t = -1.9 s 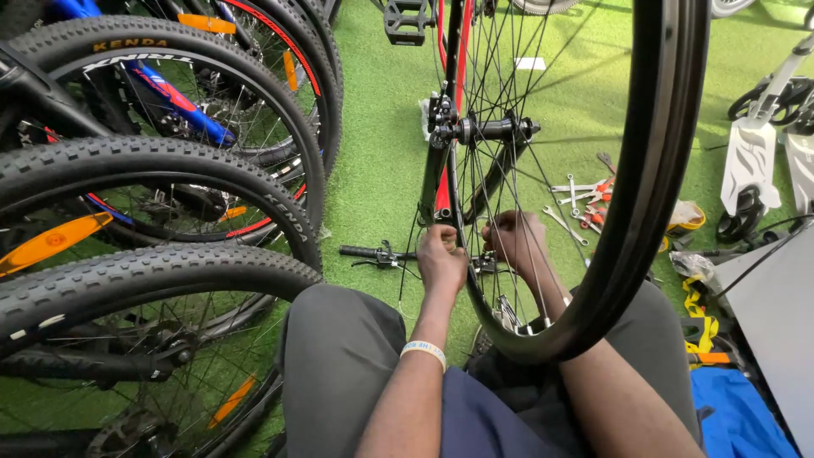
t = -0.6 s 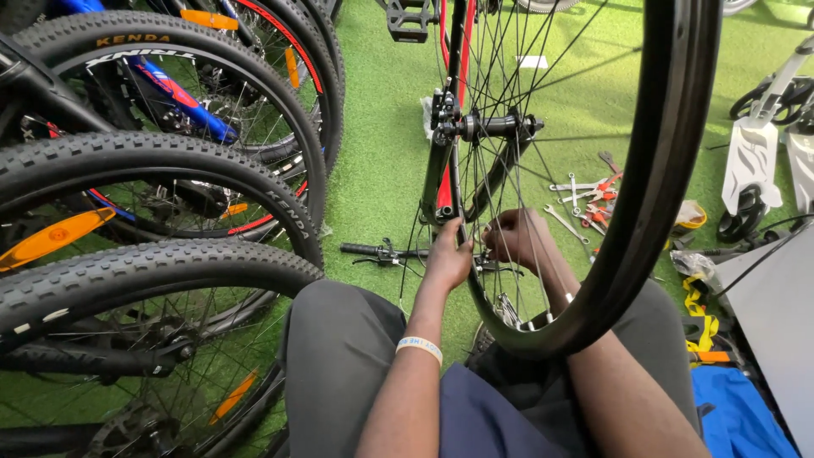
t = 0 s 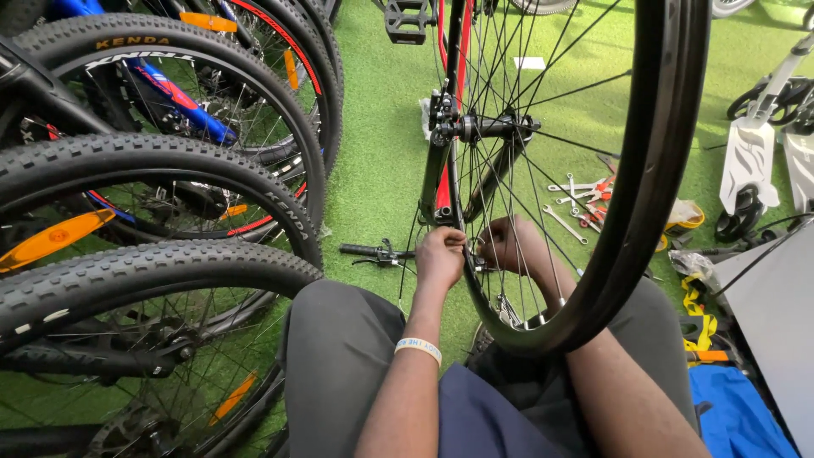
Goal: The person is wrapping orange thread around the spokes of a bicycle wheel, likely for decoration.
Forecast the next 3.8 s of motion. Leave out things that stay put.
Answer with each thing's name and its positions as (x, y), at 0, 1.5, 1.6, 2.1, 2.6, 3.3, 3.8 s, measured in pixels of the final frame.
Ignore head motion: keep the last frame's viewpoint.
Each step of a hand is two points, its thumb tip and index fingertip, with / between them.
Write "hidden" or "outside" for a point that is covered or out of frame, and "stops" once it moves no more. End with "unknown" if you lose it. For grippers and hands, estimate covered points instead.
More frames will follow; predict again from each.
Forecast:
small silver spoke wrench: (478, 242) (468, 240) (468, 241) (468, 241) (469, 221) (468, 242) (466, 241)
right hand: (483, 252)/(481, 251) (476, 243)/(468, 241) (472, 242)/(465, 241) (472, 241)/(461, 234) (474, 220)/(477, 224) (474, 249)/(477, 238) (480, 251)/(477, 246)

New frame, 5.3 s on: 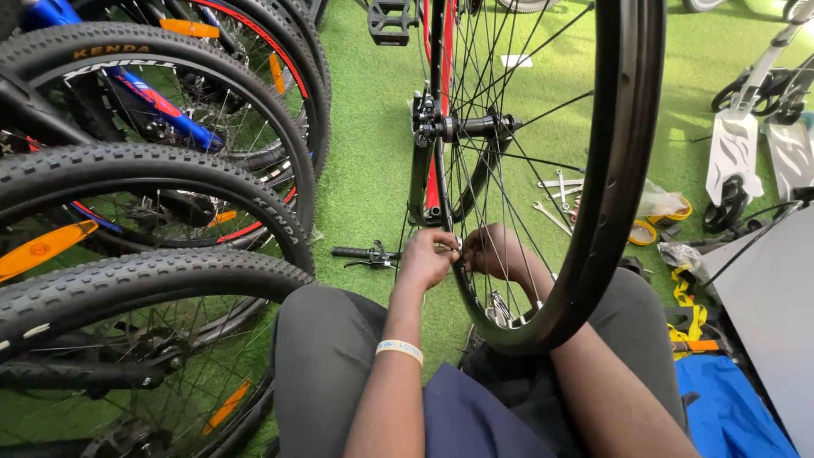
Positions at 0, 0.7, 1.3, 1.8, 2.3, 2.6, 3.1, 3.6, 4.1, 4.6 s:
small silver spoke wrench: (458, 244) (461, 242) (459, 237) (457, 241) (459, 240) (493, 222) hidden hidden hidden (553, 187)
left hand: (454, 259)/(458, 248) (463, 244)/(458, 238) (465, 249)/(453, 237) (456, 255)/(452, 238) (455, 258)/(446, 236) (463, 264)/(449, 241) (467, 273)/(461, 255) (467, 275)/(466, 255) (413, 283)/(440, 289) (396, 239)/(393, 237)
right hand: (465, 268)/(464, 259) (461, 252)/(464, 251) (466, 246)/(466, 243) (459, 250)/(463, 238) (461, 245)/(464, 234) (497, 221)/(491, 215) (546, 199)/(541, 189) (539, 193)/(543, 186) (545, 196)/(548, 184) (549, 193)/(552, 185)

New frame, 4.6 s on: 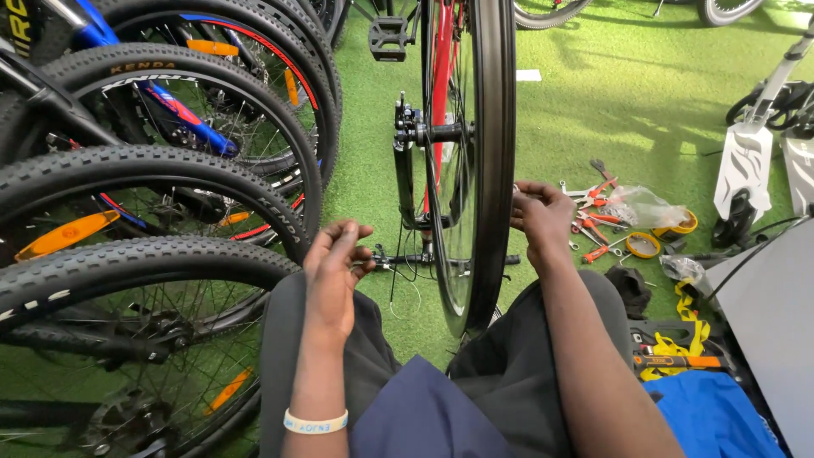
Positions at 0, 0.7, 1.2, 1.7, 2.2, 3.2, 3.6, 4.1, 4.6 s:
left hand: (354, 227)/(354, 226) (375, 233)/(373, 235) (380, 235)/(375, 236) (386, 237)/(380, 238) (394, 240)/(387, 241) (414, 257)/(400, 246) (426, 266)/(413, 252) (457, 278)/(425, 247) (459, 298)/(443, 304)

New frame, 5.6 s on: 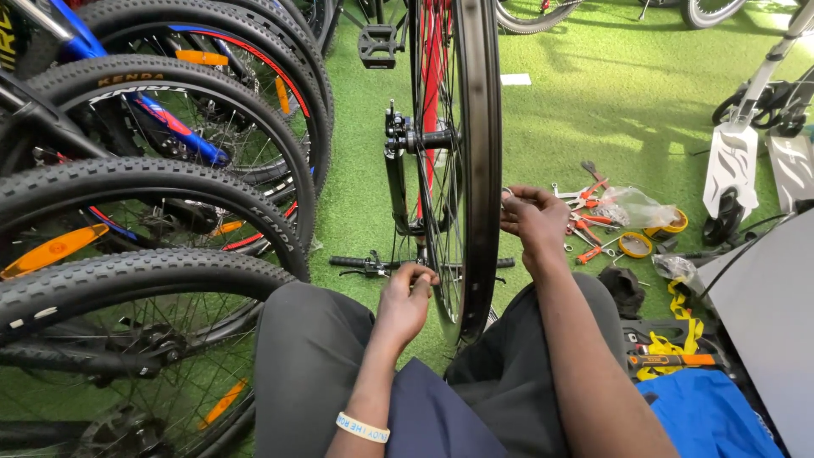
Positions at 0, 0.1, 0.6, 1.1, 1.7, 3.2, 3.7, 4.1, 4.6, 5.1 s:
black spoked bicycle wheel without tire: (440, 139) (440, 139) (440, 140) (441, 140) (441, 140) (455, 138) stops
small silver spoke wrench: (506, 192) (506, 192) (506, 192) hidden hidden hidden (439, 241) (433, 242) stops
left hand: (425, 278)/(434, 276) (432, 277)/(440, 277) (447, 283)/(453, 288) (448, 285)/(452, 290) (447, 285)/(452, 289) (427, 249)/(429, 221) (427, 249)/(430, 222) (427, 248)/(429, 223) (426, 250)/(429, 224) (427, 253)/(432, 236)
right hand: (504, 198)/(510, 191) (505, 199)/(510, 191) (504, 196)/(511, 191) (491, 208)/(492, 200) (466, 220)/(465, 221) (452, 232)/(455, 230) (437, 234)/(443, 232) (435, 238)/(441, 233) (434, 241)/(441, 234) (435, 250)/(436, 241)

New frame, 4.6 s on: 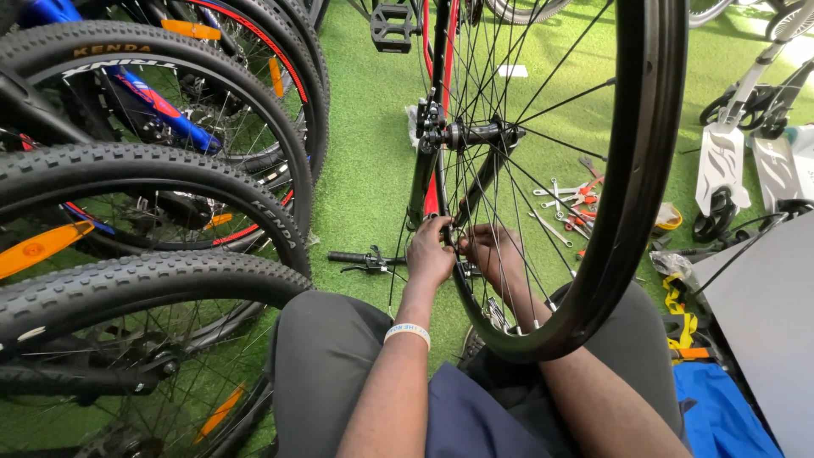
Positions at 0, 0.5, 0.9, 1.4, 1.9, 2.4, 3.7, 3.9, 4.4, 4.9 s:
left hand: (448, 252)/(451, 224) (449, 255)/(457, 238) (443, 254)/(448, 248) (449, 254)/(454, 247) (458, 259)/(458, 233) (457, 245)/(454, 240) stops
right hand: (459, 243)/(465, 235) (456, 252)/(456, 241) (463, 241)/(461, 236) (459, 250)/(458, 240) (454, 251)/(453, 240) (464, 240)/(461, 239) (469, 259)/(457, 246) (468, 256)/(455, 244) (457, 253)/(454, 246) (458, 263)/(460, 262)

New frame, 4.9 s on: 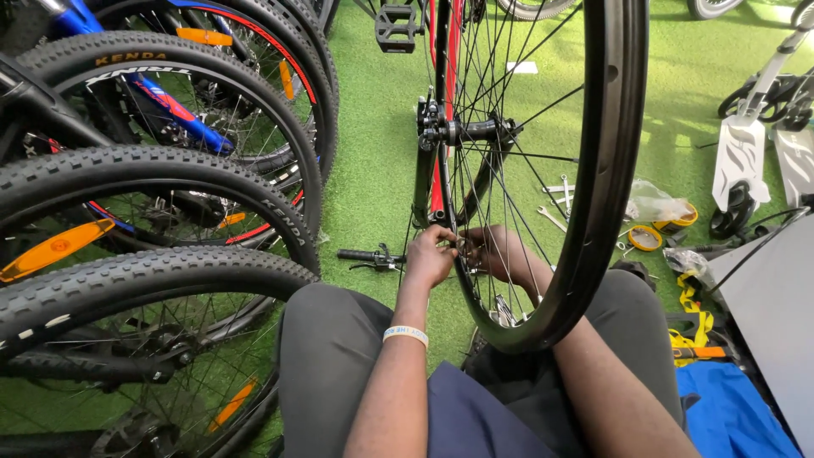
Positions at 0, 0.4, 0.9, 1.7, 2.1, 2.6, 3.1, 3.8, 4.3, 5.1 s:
small silver spoke wrench: (459, 243) (457, 244) (458, 245) (458, 251) (462, 248) (465, 238) (479, 234) (460, 244) stops
left hand: (450, 255)/(454, 239) (448, 255)/(455, 243) (452, 258)/(460, 247) (451, 261)/(459, 257) (457, 261)/(463, 259) (441, 256)/(457, 226) (454, 253)/(461, 243) stops
right hand: (460, 259)/(462, 258) (465, 257)/(461, 255) (466, 255)/(463, 251) (471, 250)/(465, 243) (468, 244)/(466, 245) (468, 243)/(466, 239) (480, 238)/(484, 232) (467, 252)/(466, 249) stops

